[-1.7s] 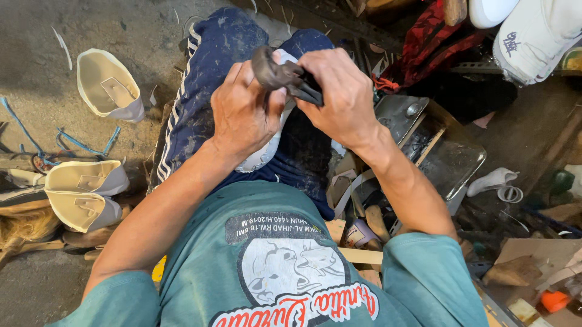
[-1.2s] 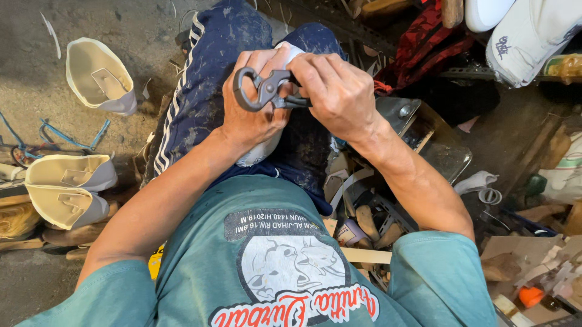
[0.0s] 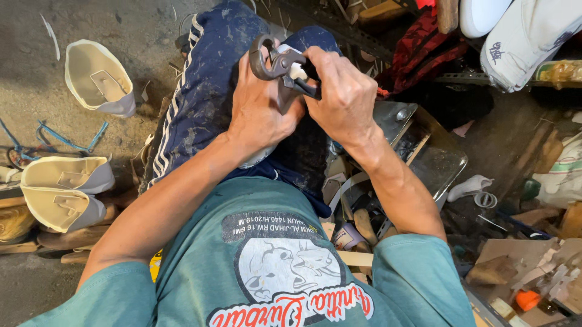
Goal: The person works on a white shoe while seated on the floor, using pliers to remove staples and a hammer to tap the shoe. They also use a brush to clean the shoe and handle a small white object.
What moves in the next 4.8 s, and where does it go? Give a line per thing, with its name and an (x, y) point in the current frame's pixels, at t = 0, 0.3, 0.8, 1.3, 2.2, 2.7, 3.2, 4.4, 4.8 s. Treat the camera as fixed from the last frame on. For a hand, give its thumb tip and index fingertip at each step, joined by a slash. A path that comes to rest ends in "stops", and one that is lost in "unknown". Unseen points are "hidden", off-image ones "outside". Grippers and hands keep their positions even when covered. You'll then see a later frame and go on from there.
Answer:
white strap shoe on a last: (293, 71) (289, 86) (265, 85) (266, 85) (277, 121) (277, 163) (269, 178) (232, 193) (151, 121)
metal pincer pliers: (286, 67) (359, 99) (291, 161) stops
white sneaker with grey velcro straps: (482, 15) (482, 15) (477, 36) (473, 54) (472, 41) outside stops
left hand: (299, 98)/(306, 73) (305, 116)/(284, 36) (293, 134)/(320, 69) (320, 120)/(322, 65) (304, 85)/(297, 48) (305, 121)/(293, 82) (298, 137)/(285, 99) (265, 141)/(261, 143) (19, 83)/(149, 63)
right hand: (318, 74)/(312, 59) (349, 121)/(358, 105) unknown

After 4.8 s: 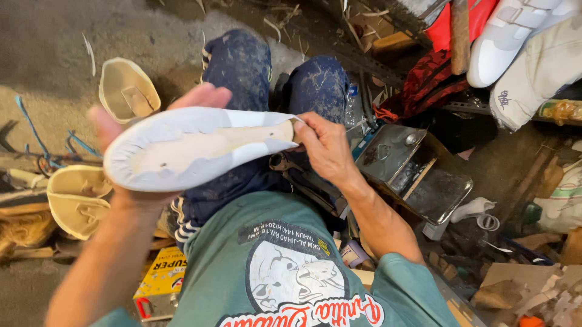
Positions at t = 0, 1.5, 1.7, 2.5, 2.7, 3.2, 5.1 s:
white strap shoe on a last: (200, 147) (138, 90) (123, 54) (192, 65) (210, 110) (219, 138) (206, 125)
left hand: (112, 119)/(207, 100) (170, 118)/(99, 45) (153, 75)/(94, 0) (232, 104)/(185, 16) (252, 153)/(202, 77) (235, 176)/(221, 167) (245, 167)/(188, 118)

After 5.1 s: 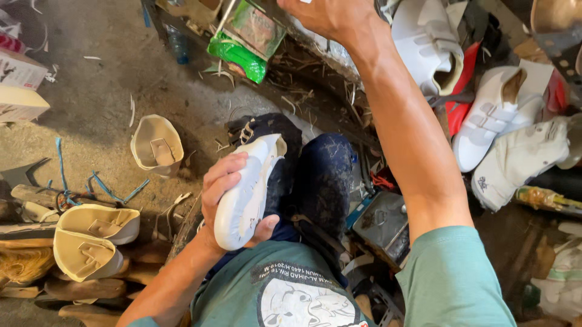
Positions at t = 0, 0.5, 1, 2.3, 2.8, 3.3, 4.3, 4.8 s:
white strap shoe on a last: (249, 189) (229, 178) (251, 199) (259, 205) (265, 199) (269, 194) (325, 198) (276, 189)
wooden-handled hammer: (440, 114) (440, 114) (440, 114) (440, 114) (440, 114) (440, 114) (440, 114) (451, 121)
left hand: (273, 224)/(238, 184) (256, 220)/(215, 182) (282, 245)/(245, 225) (280, 259)/(268, 263) (283, 262)/(260, 236) (279, 244)/(258, 199) (320, 241)/(303, 182) (268, 184)/(280, 161)

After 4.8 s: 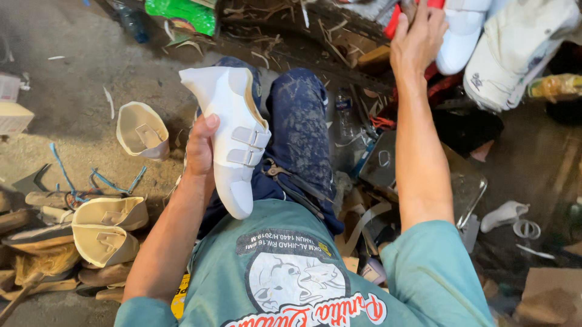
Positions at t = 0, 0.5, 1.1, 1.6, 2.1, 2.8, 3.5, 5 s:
white strap shoe on a last: (235, 134) (236, 142) (252, 127) (275, 124) (278, 156) (275, 158) (282, 140) (285, 132)
wooden-handled hammer: (411, 11) (434, 137) (389, 82) (400, 56) (410, 33) stops
left hand: (218, 127)/(235, 106) (213, 114)/(243, 102) (249, 116)/(243, 98) (292, 109)/(270, 88) (288, 184)/(262, 127) (282, 184)/(263, 138) (284, 108)/(295, 136) (282, 95)/(291, 130)
right hand: (402, 14)/outside (422, 138)/(410, 127) (371, 89)/(368, 88) unknown

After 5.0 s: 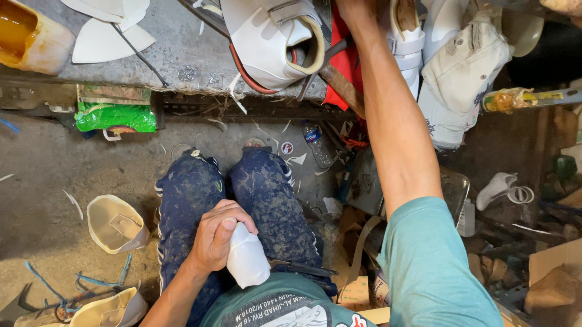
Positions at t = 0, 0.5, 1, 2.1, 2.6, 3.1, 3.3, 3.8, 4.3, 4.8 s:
white strap shoe on a last: (246, 254) (240, 255) (248, 271) (255, 276) (259, 275) (258, 275) (260, 274) (260, 275) (254, 268) (247, 256)
left hand: (231, 224)/(253, 239) (222, 224)/(251, 240) (232, 240)/(259, 249) (257, 244)/(262, 254) (262, 243)/(267, 252) (260, 242)/(265, 252) (261, 242)/(265, 253) (262, 241)/(264, 252) (251, 229)/(255, 245) (233, 218)/(256, 238)

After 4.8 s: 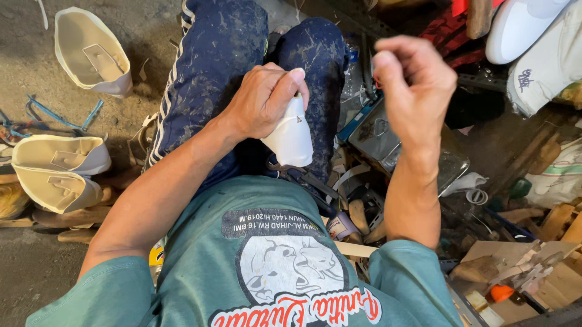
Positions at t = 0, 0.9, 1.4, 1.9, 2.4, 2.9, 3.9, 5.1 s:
white strap shoe on a last: (289, 132) (288, 135) (289, 134) (283, 129) (271, 137) (273, 139) (280, 133) (303, 132)
left hand: (298, 75)/(301, 118) (306, 85)/(299, 113) (303, 81)/(296, 110) (292, 68)/(298, 104) (261, 111)/(287, 90) (264, 115)/(286, 101) (266, 97)/(274, 45) (301, 101)/(302, 109)
right hand: (378, 61)/(380, 49) (307, 123)/(307, 123) (304, 121)/(305, 118) (301, 110)/(299, 108) (286, 121)/(290, 121) (315, 104)/(311, 100) (319, 89)/(315, 80) (375, 81)/(380, 68)

